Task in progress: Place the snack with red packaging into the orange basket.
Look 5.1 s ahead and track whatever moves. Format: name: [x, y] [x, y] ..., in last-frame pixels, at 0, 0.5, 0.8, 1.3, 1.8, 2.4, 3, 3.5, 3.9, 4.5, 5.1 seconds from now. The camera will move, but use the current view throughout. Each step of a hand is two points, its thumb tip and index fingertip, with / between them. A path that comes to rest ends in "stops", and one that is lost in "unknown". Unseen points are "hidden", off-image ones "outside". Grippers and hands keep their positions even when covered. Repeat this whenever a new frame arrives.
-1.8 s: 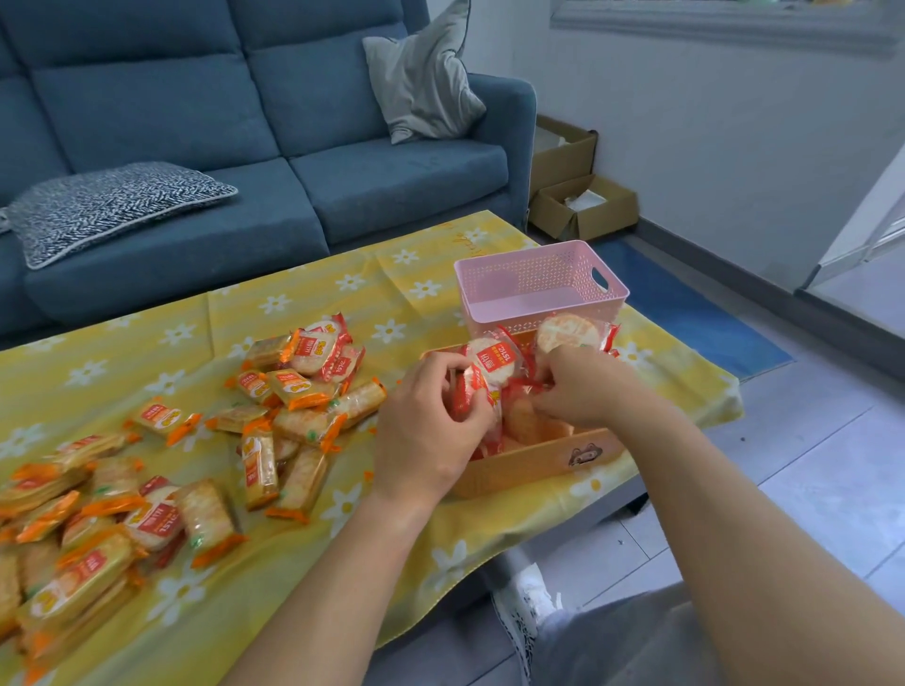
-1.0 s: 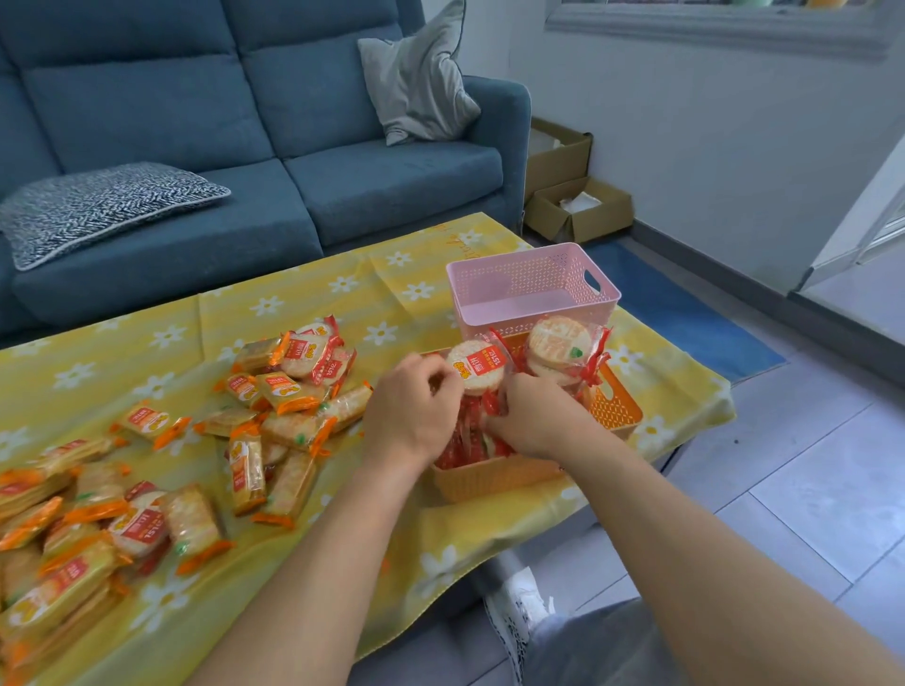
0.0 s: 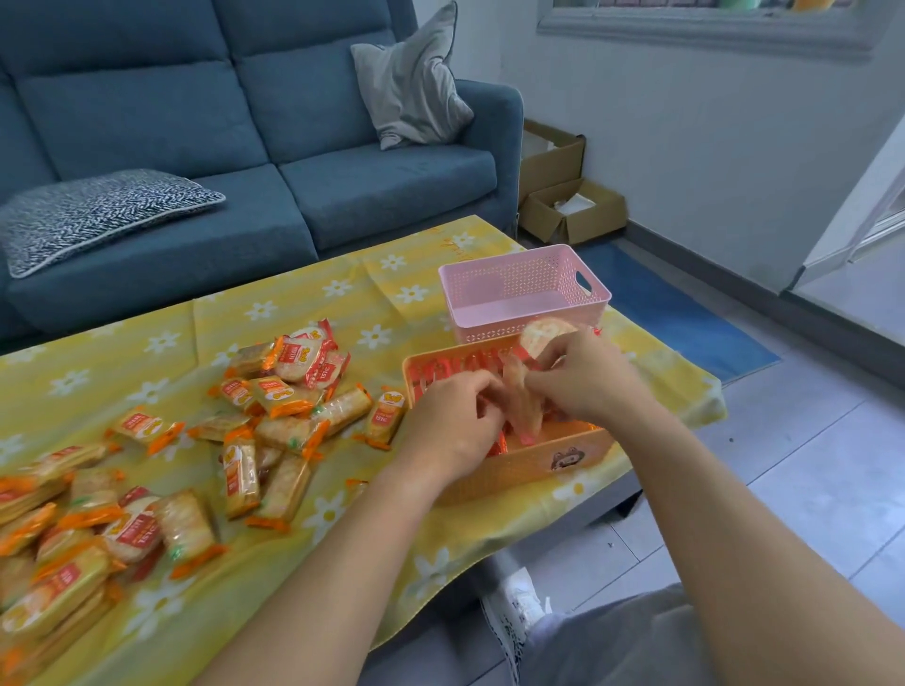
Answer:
round cracker in red wrapper: [520, 399] [514, 434] [512, 433] [512, 433] hidden hidden hidden hidden hidden hidden hidden
round cracker in red wrapper: [547, 337] [542, 342] [556, 341] [531, 387] hidden hidden hidden hidden hidden hidden hidden
round cracker in red wrapper: [546, 373] [546, 373] [546, 373] [548, 364] [549, 356] [550, 374] [564, 388] [540, 416] hidden hidden hidden
bunch of red-wrapped round crackers: [133, 530] [133, 530] [133, 530] [133, 530] [133, 530] [133, 530] [133, 530] [133, 530] [133, 530] [142, 532] [151, 534]
left hand: [494, 403]/[516, 402] [490, 410]/[512, 416] [489, 411]/[512, 419] [484, 376]/[493, 341] [513, 409]/[525, 411] [566, 415]/[538, 354] [508, 412]/[519, 411] [458, 408]/[460, 401] [409, 422]/[413, 408] [150, 506]/[175, 480] [152, 541]/[146, 483]
right hand: [532, 379]/[543, 389] [547, 348]/[553, 369] [553, 349]/[587, 301] [527, 375]/[529, 351] [555, 353]/[583, 325] [571, 374]/[543, 364] [561, 373]/[574, 359] [560, 416]/[553, 422] [431, 382]/[440, 390] [315, 400]/[327, 373] [276, 386]/[302, 381]

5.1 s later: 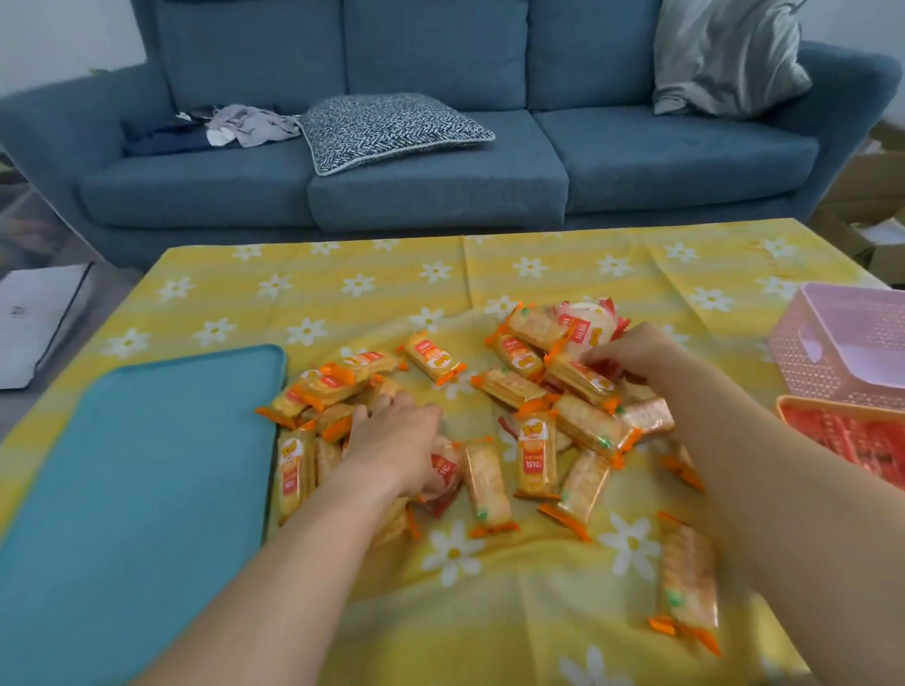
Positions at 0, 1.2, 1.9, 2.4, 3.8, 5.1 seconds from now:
bunch of red-wrapped round crackers: [438, 471] [454, 376] [505, 419] [513, 408] [477, 406] outside
round cracker in red wrapper: [585, 325] [579, 324] [612, 383] [584, 359] hidden hidden
left hand: [445, 481]/[438, 416] [462, 347]/[454, 351] [514, 404]/[509, 397] [524, 400]/[522, 391] [479, 391]/[476, 389] outside
right hand: [576, 364]/[601, 368] [565, 327]/[601, 331] [618, 349]/[621, 365] [583, 383]/[584, 357] [484, 383]/[473, 382] outside

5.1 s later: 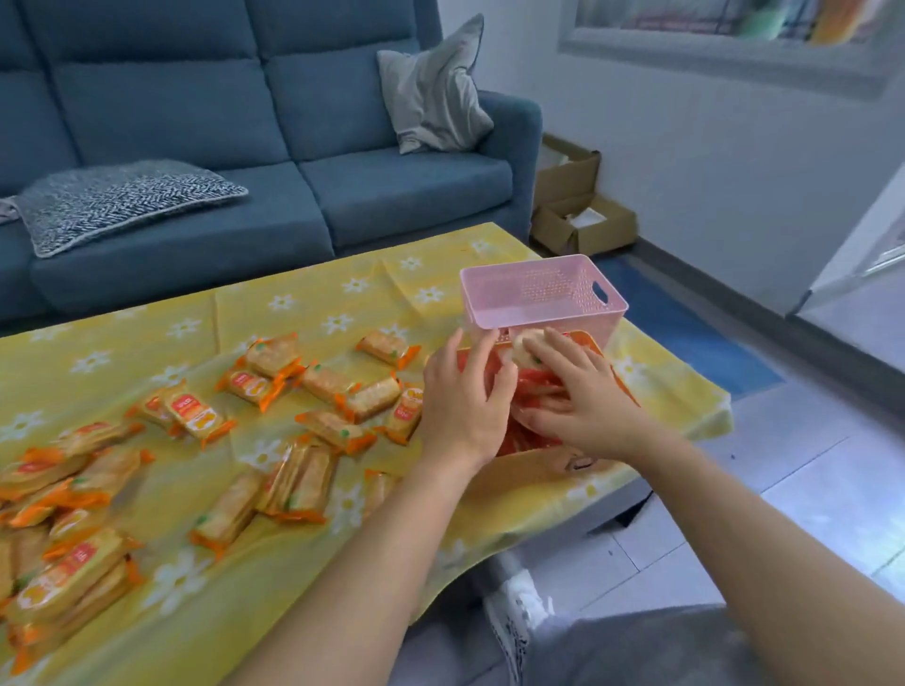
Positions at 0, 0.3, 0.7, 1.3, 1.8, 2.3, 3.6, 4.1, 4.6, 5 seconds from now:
bunch of red-wrapped round crackers: [520, 371] [545, 378] [585, 377] [538, 373] [542, 378] [529, 379] [563, 367] [542, 389] [518, 379] [510, 381]
round cracker in red wrapper: hidden [579, 339] [634, 326] [609, 390] [590, 409] [574, 412] hidden hidden hidden hidden
round cracker in red wrapper: hidden hidden hidden hidden hidden [507, 307] [582, 402] [603, 410] hidden hidden
round cracker in red wrapper: hidden hidden hidden hidden hidden [550, 355] hidden [562, 301] [624, 367] [619, 387]
left hand: [505, 364]/[493, 335] [505, 351]/[491, 329] [602, 405]/[594, 342] [537, 403]/[535, 359] [526, 369]/[528, 325] [503, 311]/[508, 283] [569, 394]/[559, 342] [549, 300]/[545, 303] [593, 402]/[604, 384] [578, 371]/[592, 371]
right hand: [522, 412]/[527, 339] [581, 349]/[569, 322] [671, 298]/[663, 295] [642, 373]/[610, 381] [622, 400]/[588, 408] [584, 418]/[590, 419] [597, 389]/[598, 395] [620, 334]/[621, 365] [627, 362]/[635, 357] [627, 373]/[643, 378]

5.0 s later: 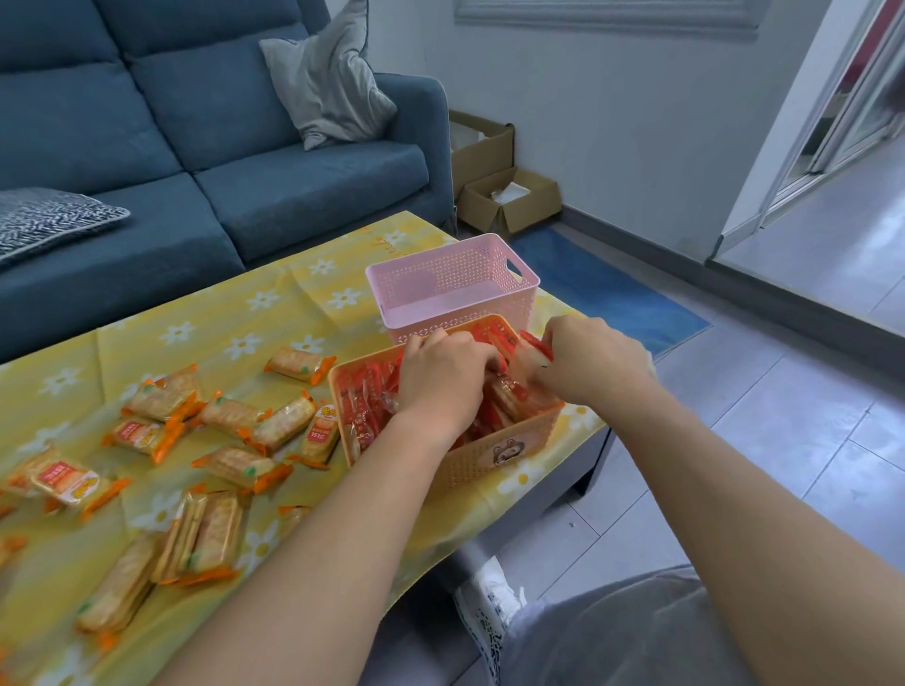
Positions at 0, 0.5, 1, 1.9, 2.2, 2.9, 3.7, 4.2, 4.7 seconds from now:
bunch of red-wrapped round crackers: [414, 384] [409, 387] [418, 391] [434, 398] [446, 411] [446, 411] [446, 411] [440, 412] [492, 345]
round cracker in red wrapper: [529, 371] [542, 392] hidden hidden hidden hidden hidden hidden hidden
round cracker in red wrapper: hidden hidden [463, 358] [488, 312] [477, 338] [474, 355] [472, 358] hidden hidden
left hand: [486, 360]/[502, 357] [499, 350]/[505, 353] [480, 370]/[469, 333] [425, 350]/[447, 316] [465, 350]/[434, 361] [464, 350]/[444, 370] [450, 344]/[438, 356] [451, 412]/[442, 381] [431, 375]/[430, 375]
right hand: [534, 354]/[552, 356] [529, 373]/[554, 386] [511, 408]/[536, 390] [494, 296]/[498, 270] [476, 309]/[482, 315] [470, 321]/[475, 330] [480, 356]/[483, 350] [477, 337]/[487, 358] [502, 319]/[496, 319]

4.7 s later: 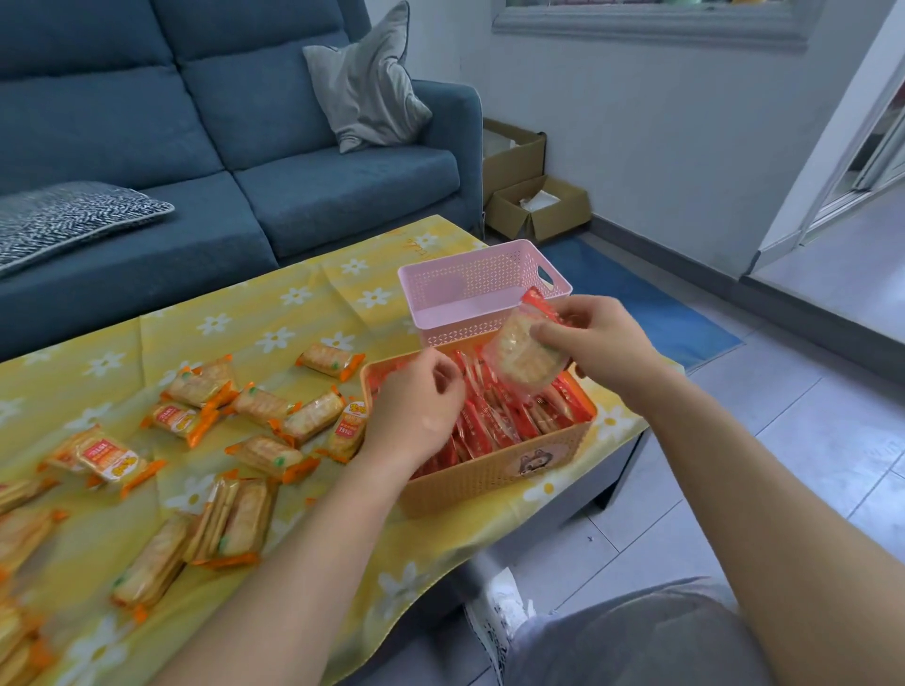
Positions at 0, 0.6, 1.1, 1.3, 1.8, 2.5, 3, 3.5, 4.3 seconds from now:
bunch of red-wrapped round crackers: [525, 349] [519, 381] [501, 412] [497, 415] [537, 351] [518, 388] [493, 410] [502, 417] hidden
left hand: [462, 376]/[461, 376] [514, 409]/[479, 424] [491, 384]/[471, 412] [491, 387]/[470, 415] [510, 403]/[494, 397] [481, 415]/[488, 413] [481, 403]/[490, 392] [496, 404]/[494, 392] [522, 409]/[523, 396]
right hand: [536, 324]/[530, 323] [520, 368]/[543, 367] [508, 364]/[520, 363] [503, 367]/[520, 370] [549, 335]/[559, 346] [527, 377]/[558, 382] [507, 384]/[508, 379] [500, 375]/[531, 394] [533, 416]/[549, 398]

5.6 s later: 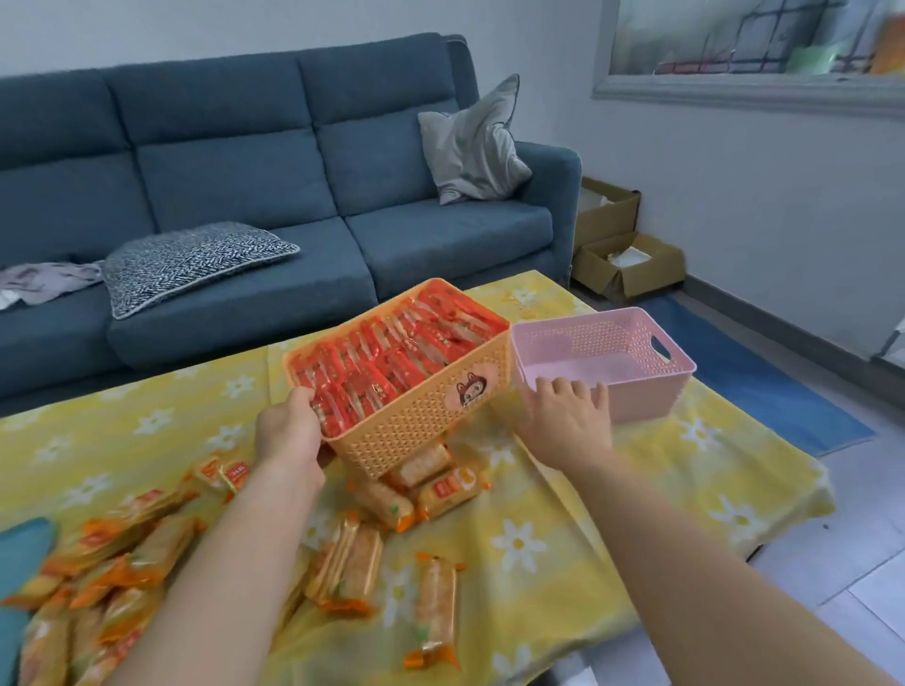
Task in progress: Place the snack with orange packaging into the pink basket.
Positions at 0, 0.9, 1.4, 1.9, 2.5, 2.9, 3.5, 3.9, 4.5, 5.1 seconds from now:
orange plastic basket: [400, 373] [520, 354] [510, 359] stops
pink plastic basket: [601, 365] [585, 426] stops
bunch of orange-wrapped snack bars: [346, 564] [346, 564] [346, 564] [339, 565] [310, 535] [285, 522] [310, 507] [324, 506] [446, 381] [542, 462]
orange-wrapped snack bar: [420, 465] [420, 465] [420, 465] [420, 465] [420, 465] [382, 466] [430, 501] [383, 483] hidden hidden
orange-wrapped snack bar: [450, 489] [450, 489] [450, 489] [450, 489] [450, 489] [450, 489] [427, 520] [383, 507] hidden hidden
left hand: [311, 392]/[333, 401] [460, 364]/[464, 371] [356, 515]/[357, 516] [284, 620]/[271, 562] [304, 520]/[311, 540] [307, 496]/[304, 494] [331, 483]/[328, 480] [331, 484]/[336, 481] [456, 372]/[436, 367] [513, 437]/[491, 450]
right hand: [520, 411]/[544, 397] [525, 451]/[517, 447] [410, 521]/[435, 504] [354, 553]/[363, 570] [289, 545]/[332, 526] [344, 484]/[352, 465] [427, 540]/[431, 478] [330, 490]/[351, 476] [449, 358]/[471, 342] [545, 415]/[528, 400]

